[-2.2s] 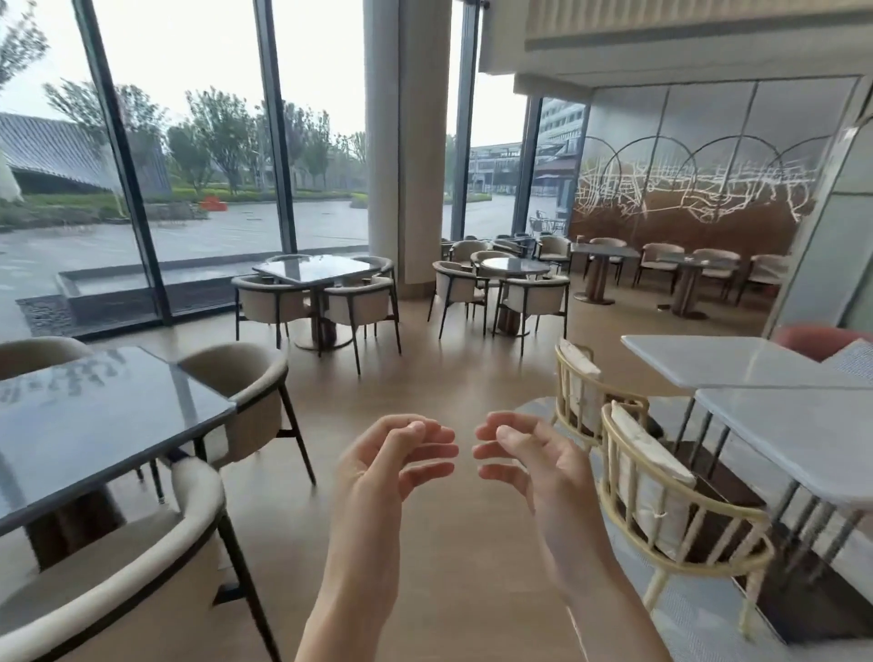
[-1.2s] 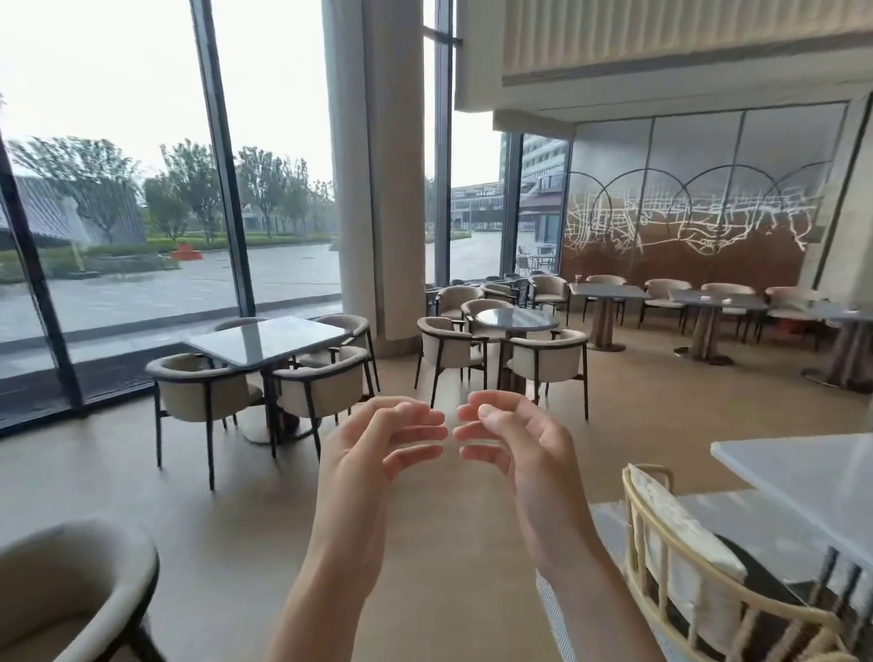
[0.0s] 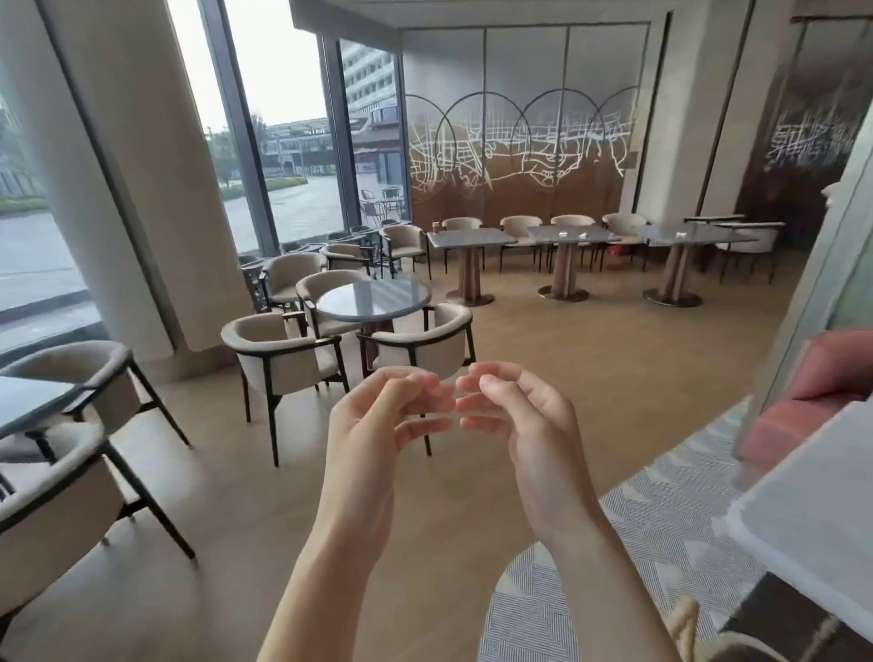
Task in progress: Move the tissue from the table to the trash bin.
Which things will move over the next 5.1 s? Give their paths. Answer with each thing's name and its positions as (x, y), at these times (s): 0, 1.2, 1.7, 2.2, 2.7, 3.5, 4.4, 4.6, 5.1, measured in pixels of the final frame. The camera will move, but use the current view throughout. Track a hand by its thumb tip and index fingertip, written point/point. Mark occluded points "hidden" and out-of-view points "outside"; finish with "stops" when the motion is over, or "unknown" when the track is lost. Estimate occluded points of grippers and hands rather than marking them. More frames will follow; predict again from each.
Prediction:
left hand: (418, 385)/(443, 390) (461, 220)/(466, 220) (499, 213)/(503, 213) (547, 193)/(550, 192) (560, 186)/(563, 186) (563, 187)/(565, 187) (566, 195)/(568, 194) (566, 198)/(568, 197) (569, 219)/(570, 219)
right hand: (485, 383)/(468, 377) (473, 219)/(469, 218) (509, 214)/(505, 213) (558, 197)/(555, 195) (570, 187)/(568, 187) (575, 187)/(572, 186) (573, 196)/(571, 196) (573, 200)/(572, 200) (579, 222)/(580, 223)

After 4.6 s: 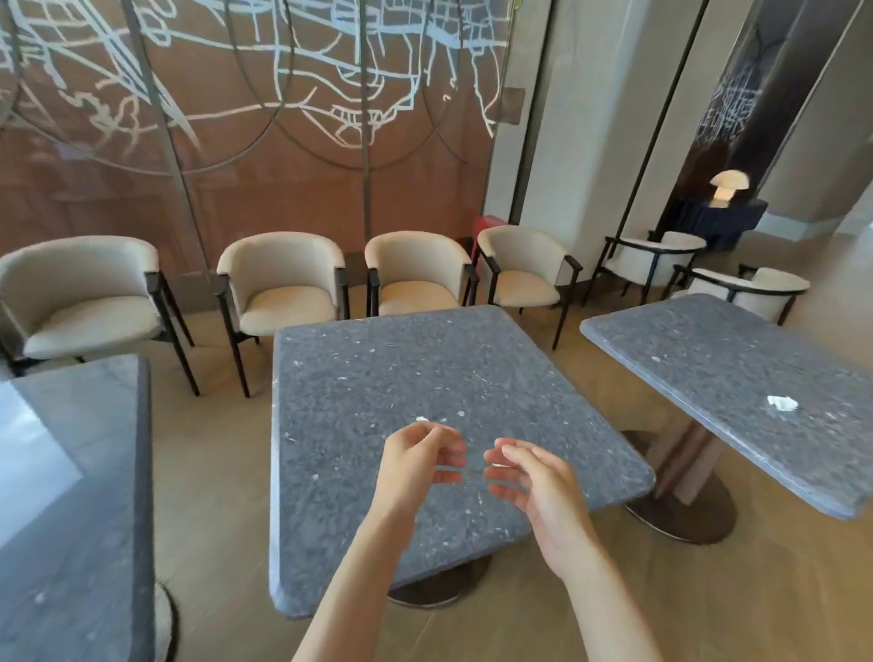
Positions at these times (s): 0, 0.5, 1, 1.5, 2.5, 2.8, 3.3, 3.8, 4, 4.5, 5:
larger crumpled white tissue: (423, 419) (423, 419) (426, 422) (429, 447) outside outside hidden hidden hidden hidden hidden
smaller crumpled white tissue: (504, 460) (504, 460) (498, 461) (471, 460) outside outside hidden hidden hidden hidden hidden
left hand: (449, 440)/(463, 443) (444, 426)/(448, 426) (443, 419)/(437, 420) (435, 458)/(436, 459) outside outside unknown
right hand: (502, 451)/(493, 448) (494, 442)/(496, 438) (494, 466)/(495, 461) (471, 468)/(472, 461) outside outside unknown

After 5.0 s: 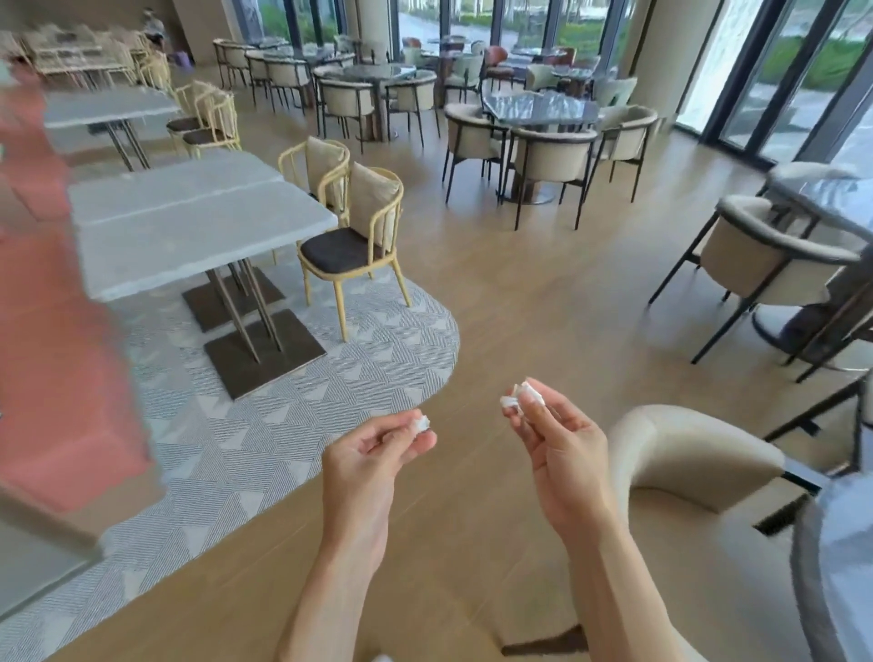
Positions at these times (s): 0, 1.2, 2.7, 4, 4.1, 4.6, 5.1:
larger crumpled white tissue: (421, 424) (472, 137) (420, 74) (356, 49) (352, 50) (326, 42) (302, 38)
smaller crumpled white tissue: (520, 397) (518, 135) (436, 73) (370, 49) (366, 50) (334, 41) (312, 38)
left hand: (417, 429)/(423, 422) (480, 136)/(478, 132) (422, 74)/(419, 73) (358, 49)/(355, 48) (354, 51)/(352, 49) (327, 42)/(325, 41) (303, 39)/(301, 38)
right hand: (522, 395)/(520, 386) (517, 134)/(517, 135) (436, 72)/(435, 73) (370, 48)/(369, 49) (366, 50)/(366, 50) (334, 40)/(334, 40) (312, 38)/(312, 38)

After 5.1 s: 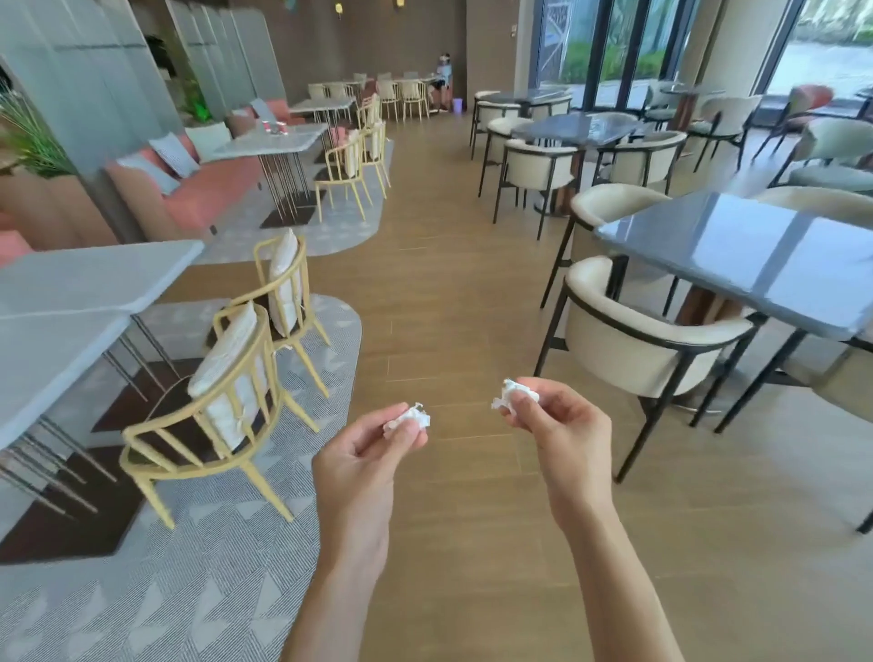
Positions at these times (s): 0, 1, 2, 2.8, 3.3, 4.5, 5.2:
larger crumpled white tissue: (408, 419) (391, 171) (410, 117) (412, 94) (409, 89) (422, 80) (433, 67)
smaller crumpled white tissue: (514, 396) (435, 175) (435, 116) (430, 94) (429, 88) (436, 79) (443, 69)
left hand: (414, 427)/(405, 410) (392, 173)/(389, 169) (411, 117)/(410, 116) (414, 95)/(412, 93) (409, 89)/(409, 88) (423, 79)/(423, 78) (433, 67)/(433, 66)
right hand: (514, 393)/(512, 390) (437, 173)/(435, 172) (436, 114)/(435, 115) (430, 93)/(429, 93) (430, 87)/(429, 87) (436, 78)/(436, 78) (444, 69)/(444, 68)

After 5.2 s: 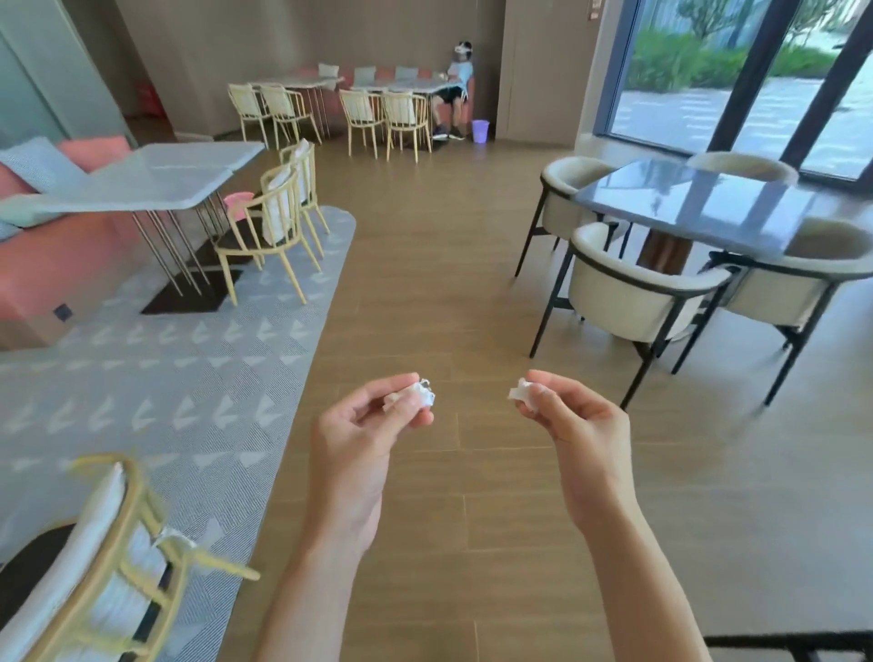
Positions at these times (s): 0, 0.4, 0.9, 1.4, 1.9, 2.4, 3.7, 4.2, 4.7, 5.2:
larger crumpled white tissue: (413, 396) (413, 260) (425, 160) (405, 111) (389, 108) (392, 81) (364, 59) (334, 57) (293, 60) (254, 71)
smaller crumpled white tissue: (522, 392) (472, 264) (462, 162) (439, 118) (415, 112) (412, 89) (374, 62) (343, 58) (301, 61) (258, 69)
left hand: (417, 397)/(417, 383) (414, 262)/(414, 255) (427, 160)/(426, 156) (408, 113)/(405, 109) (392, 109)/(389, 106) (394, 81)/(393, 78) (365, 59)/(363, 57) (335, 57)/(333, 55) (295, 61)/(292, 59) (254, 71)/(253, 70)
right hand: (531, 389)/(526, 379) (477, 262)/(472, 258) (466, 162)/(462, 158) (441, 116)/(440, 115) (416, 110)/(414, 109) (414, 88)/(412, 87) (374, 61)/(373, 60) (343, 58)/(342, 57) (301, 61)/(299, 59) (259, 69)/(257, 69)

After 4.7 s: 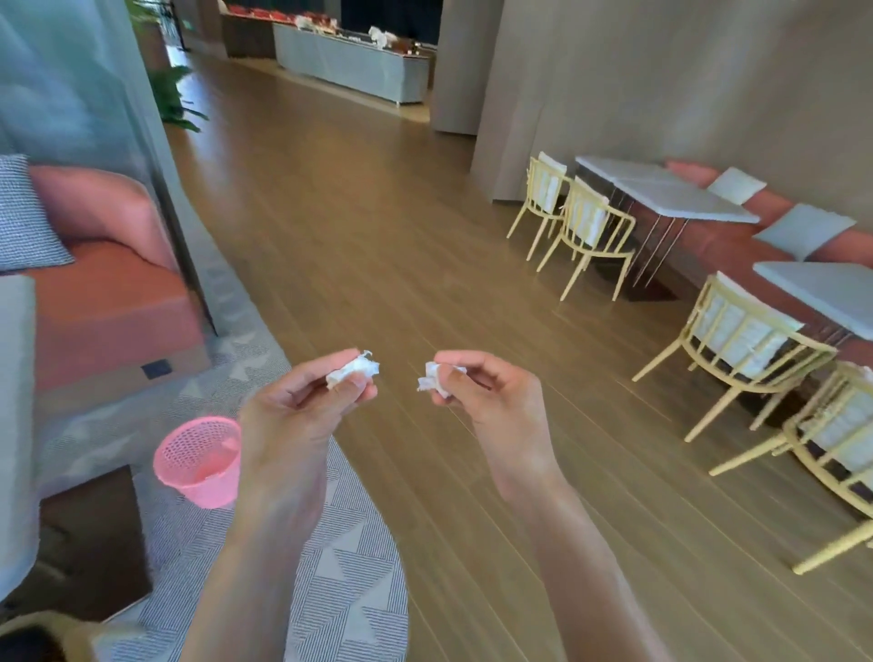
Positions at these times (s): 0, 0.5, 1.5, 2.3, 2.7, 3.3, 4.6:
larger crumpled white tissue: (353, 370) (229, 261) (157, 407) hidden hidden hidden hidden
smaller crumpled white tissue: (436, 378) (292, 251) (187, 388) hidden hidden hidden hidden
left hand: (357, 383)/(354, 358) (233, 261)/(230, 255) (159, 406)/(158, 409) (142, 381)/(143, 376) (51, 331)/(53, 324) (27, 541)/(18, 516) unknown
right hand: (444, 376)/(435, 365) (295, 250)/(290, 244) (185, 389)/(181, 387) (159, 359)/(151, 360) (76, 318)/(64, 321) outside unknown

